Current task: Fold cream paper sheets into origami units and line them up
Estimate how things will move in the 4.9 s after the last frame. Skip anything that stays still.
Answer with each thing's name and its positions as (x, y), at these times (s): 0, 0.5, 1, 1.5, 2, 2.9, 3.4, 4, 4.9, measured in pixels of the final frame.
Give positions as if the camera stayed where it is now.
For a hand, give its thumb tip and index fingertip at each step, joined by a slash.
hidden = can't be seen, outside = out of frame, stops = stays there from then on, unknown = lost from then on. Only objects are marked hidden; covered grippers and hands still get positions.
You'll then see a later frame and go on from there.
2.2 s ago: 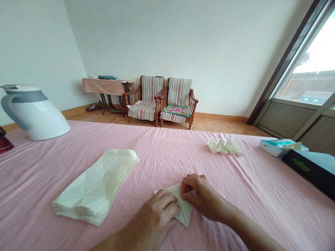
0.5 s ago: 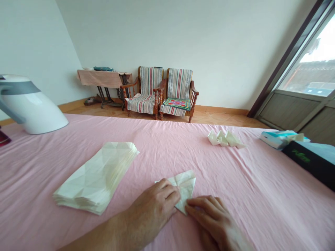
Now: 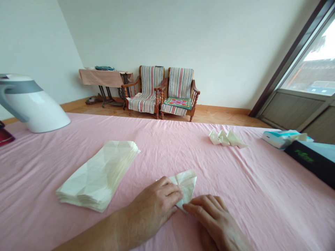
left hand: (179, 206)/(187, 204) (181, 208)/(187, 206) (180, 208)/(188, 205) (173, 201)/(187, 205) (177, 195)/(188, 201) (170, 193)/(188, 200) (166, 192)/(188, 200) (171, 206)/(186, 206) (175, 214)/(185, 215)
right hand: (203, 222)/(182, 210) (196, 217)/(177, 206) (198, 220)/(187, 227) (194, 219)/(175, 209) (185, 224)/(169, 204) (195, 222)/(182, 217) (202, 225)/(186, 215) (203, 218)/(192, 217) (196, 213)/(184, 203)

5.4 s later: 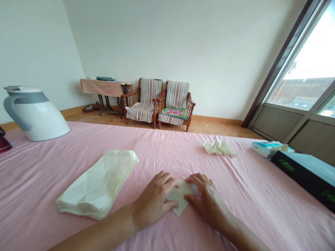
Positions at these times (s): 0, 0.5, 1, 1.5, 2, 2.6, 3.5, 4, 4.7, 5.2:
left hand: (177, 203)/(180, 193) (175, 202)/(181, 181) (171, 189)/(177, 190) (172, 189)/(177, 195) (174, 199)/(179, 193) (161, 199)/(168, 200) (165, 186)/(170, 181) (168, 180)/(168, 188) (174, 200)/(174, 202) (159, 201)/(165, 206)
right hand: (190, 194)/(185, 185) (190, 193)/(184, 181) (190, 194)/(184, 185) (189, 196)/(178, 193) (191, 201)/(178, 196) (196, 205)/(192, 204) (194, 194)/(190, 180) (194, 191)/(189, 190) (190, 206)/(181, 205) (199, 202)/(197, 208)

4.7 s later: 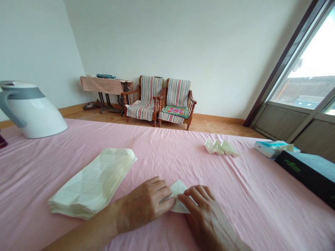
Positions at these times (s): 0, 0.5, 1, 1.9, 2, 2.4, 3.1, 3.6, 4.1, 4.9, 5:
left hand: (172, 202)/(172, 204) (156, 203)/(162, 209) (165, 196)/(158, 201) (162, 192)/(163, 193) (162, 192)/(168, 192) (168, 210)/(185, 204) (170, 210)/(185, 203) (171, 209)/(180, 203) (156, 214)/(158, 212) (163, 201)/(159, 207) (163, 201)/(158, 207)
right hand: (189, 209)/(180, 208) (198, 204)/(197, 211) (195, 198)/(201, 208) (199, 196)/(201, 205) (199, 196)/(201, 205) (199, 195)/(202, 204) (203, 194)/(200, 200) (193, 215)/(179, 209) (201, 217)/(193, 219) (202, 212)/(197, 218) (201, 212)/(199, 218)

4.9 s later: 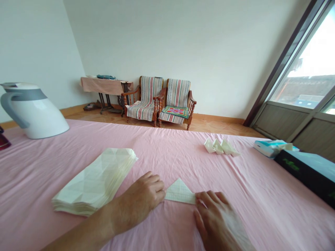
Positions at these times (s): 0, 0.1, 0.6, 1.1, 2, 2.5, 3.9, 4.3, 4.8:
left hand: (164, 199)/(159, 205) (164, 199)/(159, 205) (167, 199)/(170, 198) (164, 204)/(178, 202) (180, 217)/(178, 206) (174, 200)/(185, 198) (169, 197)/(181, 202) (169, 197)/(181, 201) (159, 184)/(153, 193)
right hand: (201, 209)/(197, 216) (201, 209)/(199, 216) (197, 201)/(195, 206) (194, 197)/(197, 209) (198, 198)/(195, 187) (199, 199)/(200, 199) (196, 192)/(190, 192) (203, 207)/(187, 189) (195, 207)/(190, 201)

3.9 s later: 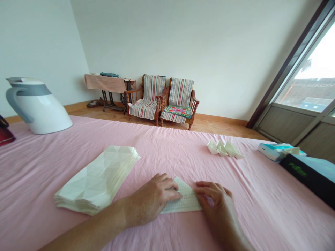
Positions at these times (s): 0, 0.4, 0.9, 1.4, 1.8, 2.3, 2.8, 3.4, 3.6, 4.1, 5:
cream folded origami paper: (183, 197) (183, 198) (179, 196) (179, 197) (179, 197) (179, 197) (180, 197) (177, 194) (176, 194) (176, 195) (176, 192)
left hand: (172, 198)/(184, 203) (172, 198)/(183, 203) (161, 185)/(156, 193) (163, 199)/(158, 195) (160, 201)/(161, 202) (166, 218)/(168, 205) (169, 213)/(168, 215) (160, 201)/(160, 212) (159, 203)/(160, 213) (158, 202)/(159, 214) (158, 193)/(165, 194)
right hand: (199, 193)/(193, 193) (206, 210)/(190, 190) (198, 209)/(193, 203) (199, 211)/(193, 205) (199, 211)/(193, 205) (202, 211)/(195, 207) (203, 212)/(193, 202) (195, 207)/(192, 210) (197, 205)/(191, 207) (197, 205)/(189, 204) (200, 194)/(197, 193)

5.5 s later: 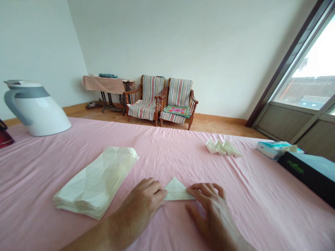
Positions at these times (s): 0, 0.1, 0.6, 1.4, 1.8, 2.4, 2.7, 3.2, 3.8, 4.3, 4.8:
cream folded origami paper: (175, 191) (176, 191) (176, 197) (175, 200) stops
left hand: (163, 205)/(166, 205) (162, 203)/(165, 207) (161, 185)/(166, 188) (167, 200)/(176, 200) (167, 203)/(178, 200) (167, 204)/(179, 200) (167, 204)/(179, 200) (170, 205)/(178, 201) (168, 205)/(178, 200) (165, 202)/(172, 204) (150, 196)/(162, 202)
right hand: (192, 203)/(187, 199) (191, 203)/(185, 196) (192, 194)/(186, 203) (197, 195)/(190, 191) (201, 198)/(193, 198) (194, 192)/(192, 199) (194, 193)/(192, 197) (194, 196)/(188, 202) (196, 210)/(185, 205) (191, 211)/(185, 193) (192, 210)/(186, 196)

